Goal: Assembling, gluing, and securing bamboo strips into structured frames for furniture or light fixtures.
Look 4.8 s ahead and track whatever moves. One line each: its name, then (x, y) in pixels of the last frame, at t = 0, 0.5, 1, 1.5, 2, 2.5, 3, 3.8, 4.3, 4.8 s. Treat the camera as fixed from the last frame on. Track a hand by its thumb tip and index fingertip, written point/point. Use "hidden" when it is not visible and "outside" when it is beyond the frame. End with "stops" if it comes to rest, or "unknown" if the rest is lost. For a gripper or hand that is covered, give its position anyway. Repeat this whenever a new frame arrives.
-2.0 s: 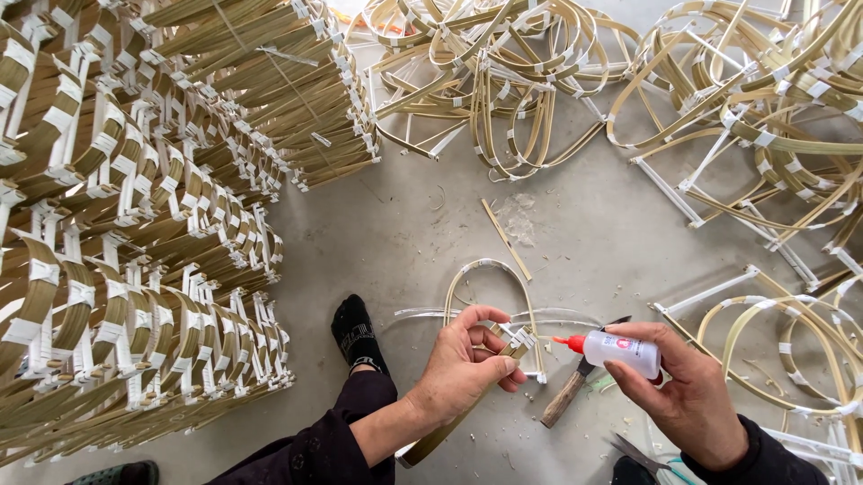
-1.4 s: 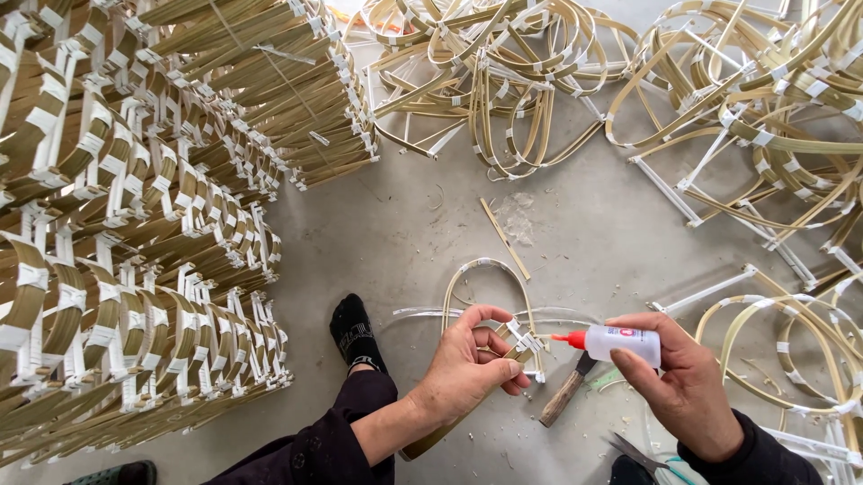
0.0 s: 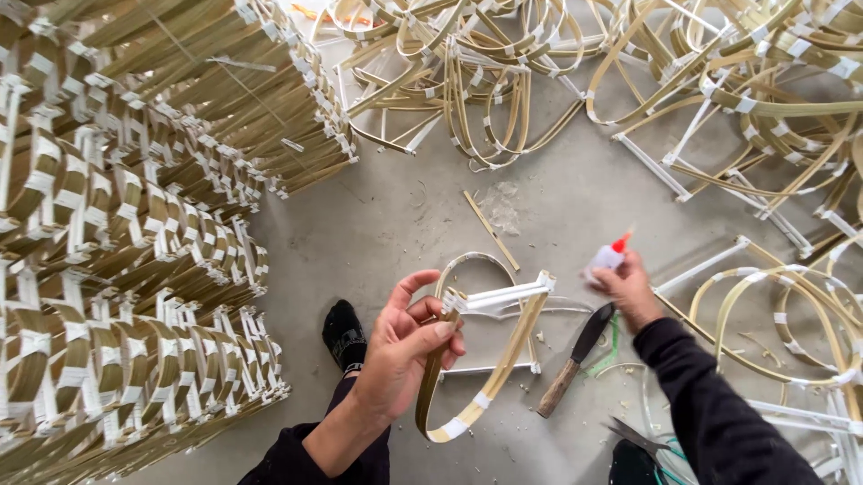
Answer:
white glue bottle with red nozzle: (607, 261) (579, 273) (576, 288) (615, 283) (637, 367) (637, 378) (631, 379) (653, 315) (655, 251) (723, 266)
U-shaped bamboo frame with white crossbar: (479, 353) (493, 346) (507, 320) (512, 316) (479, 325) (480, 329) (479, 331) (490, 323) (499, 322) (489, 367)
left hand: (446, 327)/(438, 277) (410, 304)/(397, 278) (533, 332)/(535, 322) (511, 334)/(523, 317) (503, 347)/(517, 329) (510, 354)/(525, 343) (513, 358)/(529, 348) (504, 350)/(518, 337) (481, 320)/(477, 288) (455, 292)/(457, 274)
right hand: (595, 270)/(605, 254) (567, 270)/(562, 271) (544, 280)/(552, 267) (598, 288)/(605, 259) (638, 368)/(630, 336) (627, 374)/(633, 341) (621, 373)/(627, 338) (643, 322)/(630, 296) (607, 258)/(622, 245) (618, 283)/(633, 267)

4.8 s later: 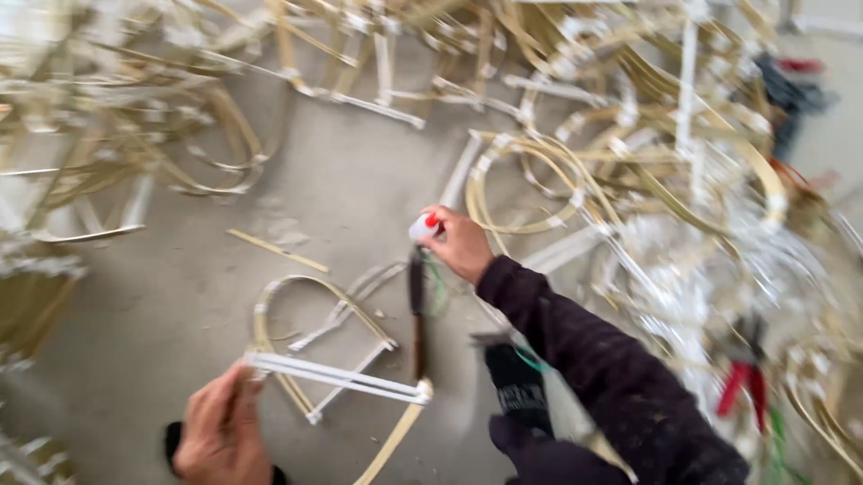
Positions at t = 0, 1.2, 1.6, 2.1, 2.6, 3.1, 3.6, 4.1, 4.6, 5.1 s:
white glue bottle with red nozzle: (425, 226) (567, 329) stops
U-shaped bamboo frame with white crossbar: (337, 424) outside outside outside outside outside outside (300, 387) (297, 405) (327, 313)
pruning shears with red and grey handles: (743, 381) (727, 349) (653, 370) (403, 442) (377, 459) (381, 474) (497, 391) hidden hidden hidden
left hand: (254, 384)/(242, 366) (370, 378)/(389, 362) (374, 398)/(396, 392) (366, 414)/(389, 400) (358, 411)/(378, 393) (363, 421)/(379, 399) (318, 384)/(338, 381) (191, 403)/(200, 384) (155, 418)/(171, 396) (288, 324)/(261, 314)
right hand: (423, 241)/(427, 218) (690, 353)/(712, 364) unknown

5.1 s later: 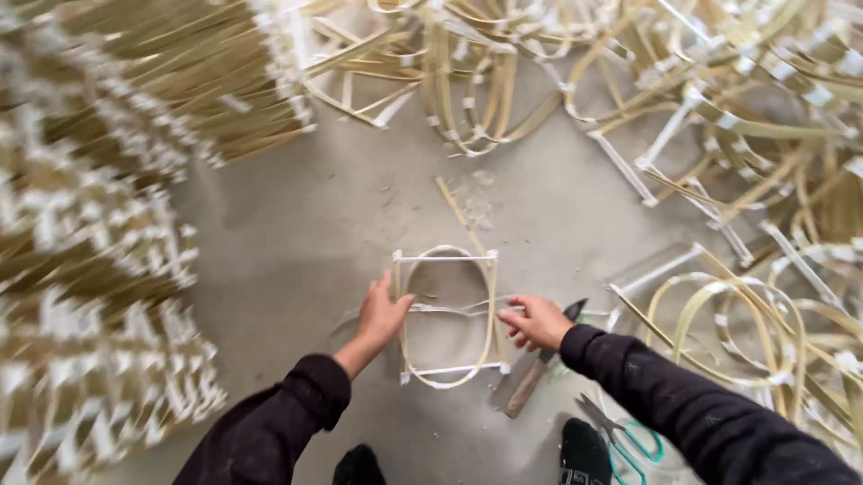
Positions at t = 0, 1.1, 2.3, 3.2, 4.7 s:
U-shaped bamboo frame with white crossbar: (446, 317) (441, 296) (441, 296) (441, 296) hidden
U-shaped bamboo frame with white crossbar: hidden (581, 176) (432, 288) (432, 288) hidden
U-shaped bamboo frame with white crossbar: hidden hidden (572, 188) (449, 298) (442, 285)
U-shaped bamboo frame with white crossbar: hidden hidden (630, 164) (603, 150) (442, 278)
left hand: (410, 298)/(394, 271) (396, 294)/(386, 284) (392, 304)/(381, 281) (401, 292)/(393, 255) (388, 285)/(387, 255)
right hand: (504, 313)/(507, 307) (597, 285)/(571, 268) (568, 257)/(569, 248) (573, 173)/(575, 161) (713, 247)/(705, 237)

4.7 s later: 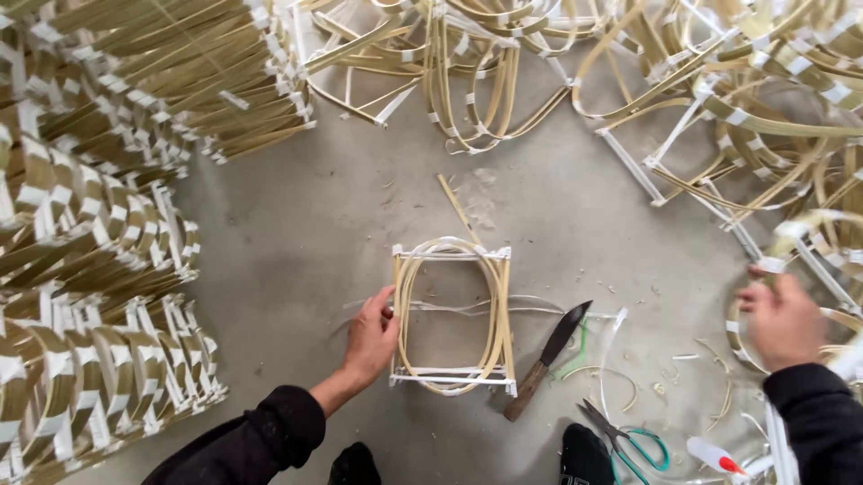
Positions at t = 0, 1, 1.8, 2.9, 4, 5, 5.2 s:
U-shaped bamboo frame with white crossbar: (798, 256) (448, 321) hidden hidden hidden hidden hidden
U-shaped bamboo frame with white crossbar: hidden (731, 222) (465, 317) hidden hidden hidden hidden
left hand: (395, 318)/(394, 286) (390, 320)/(386, 296) (396, 302)/(394, 290) (390, 297)/(387, 280) (394, 292)/(390, 277) (369, 285)/(387, 284) (377, 300)/(381, 286)
right hand: (759, 289)/(750, 275) (720, 245)/(721, 244) (677, 280)/(706, 258) (542, 361)/(532, 362) (617, 216)/(649, 178) (531, 296)/(499, 282) (632, 229)/(644, 191)

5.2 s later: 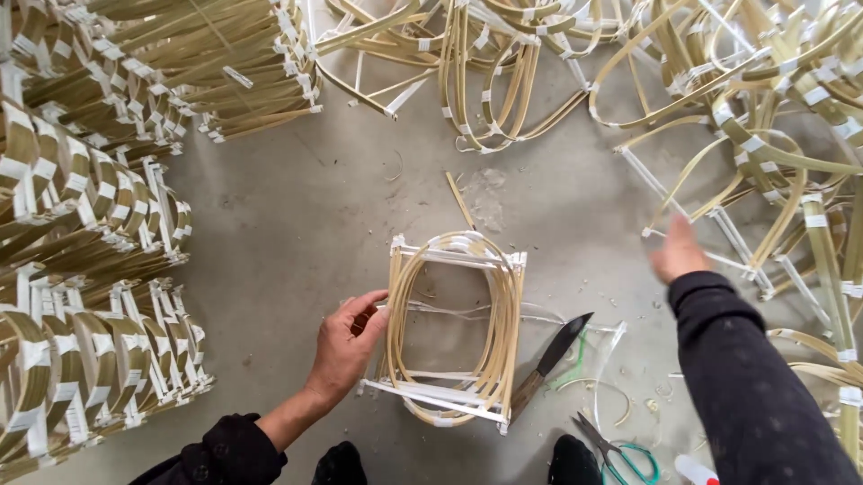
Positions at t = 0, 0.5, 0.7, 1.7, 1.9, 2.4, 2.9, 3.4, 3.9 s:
U-shaped bamboo frame with white crossbar: (725, 202) (713, 219) (640, 182) (464, 318) (470, 319) (477, 326) (506, 321) stops
thin white plastic tie string: (452, 311) (452, 311) (452, 311) (452, 311) (452, 311) (452, 311) (437, 305) (393, 313) (392, 345)
left hand: (385, 310)/(390, 293) (388, 318)/(389, 299) (375, 300)/(380, 289) (371, 289)/(368, 273) (380, 288)/(406, 289) (392, 298)/(431, 302) (386, 317)/(381, 306) (306, 313)/(306, 312) (371, 341)/(370, 347)
right hand: (650, 252)/(668, 215) (722, 247)/(729, 249) (718, 196)/(707, 207) (554, 295)/(534, 278) (529, 307)/(504, 309) (527, 305)/(507, 317) (609, 237)/(594, 227) (459, 327)/(457, 317) (457, 317)/(457, 310)

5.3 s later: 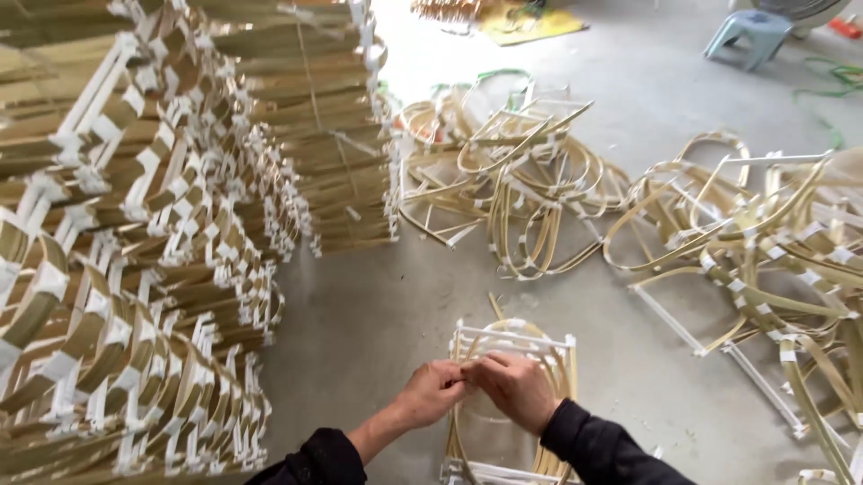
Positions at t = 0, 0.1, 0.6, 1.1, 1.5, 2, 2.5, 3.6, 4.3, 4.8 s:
thin white plastic tie string: (465, 373) (466, 370) (482, 391) (474, 367) (471, 374) (470, 374) (477, 370) (465, 383) stops
left hand: (466, 383)/(472, 380) (467, 379)/(469, 381) (476, 394)/(483, 390) (456, 377)/(463, 379) (445, 353)/(454, 370) (456, 369)/(459, 383) (476, 372)/(480, 372) (460, 387)/(458, 387) (461, 387)/(456, 385) (459, 394)/(449, 387)
right hand: (472, 377)/(467, 366) (476, 373)/(468, 362) (473, 388)/(480, 389) (495, 361)/(495, 371) (497, 350)/(491, 366) (496, 365)/(482, 373) (469, 383)/(468, 380) (470, 383)/(470, 386) (470, 384)/(466, 388) (481, 371)/(482, 367)

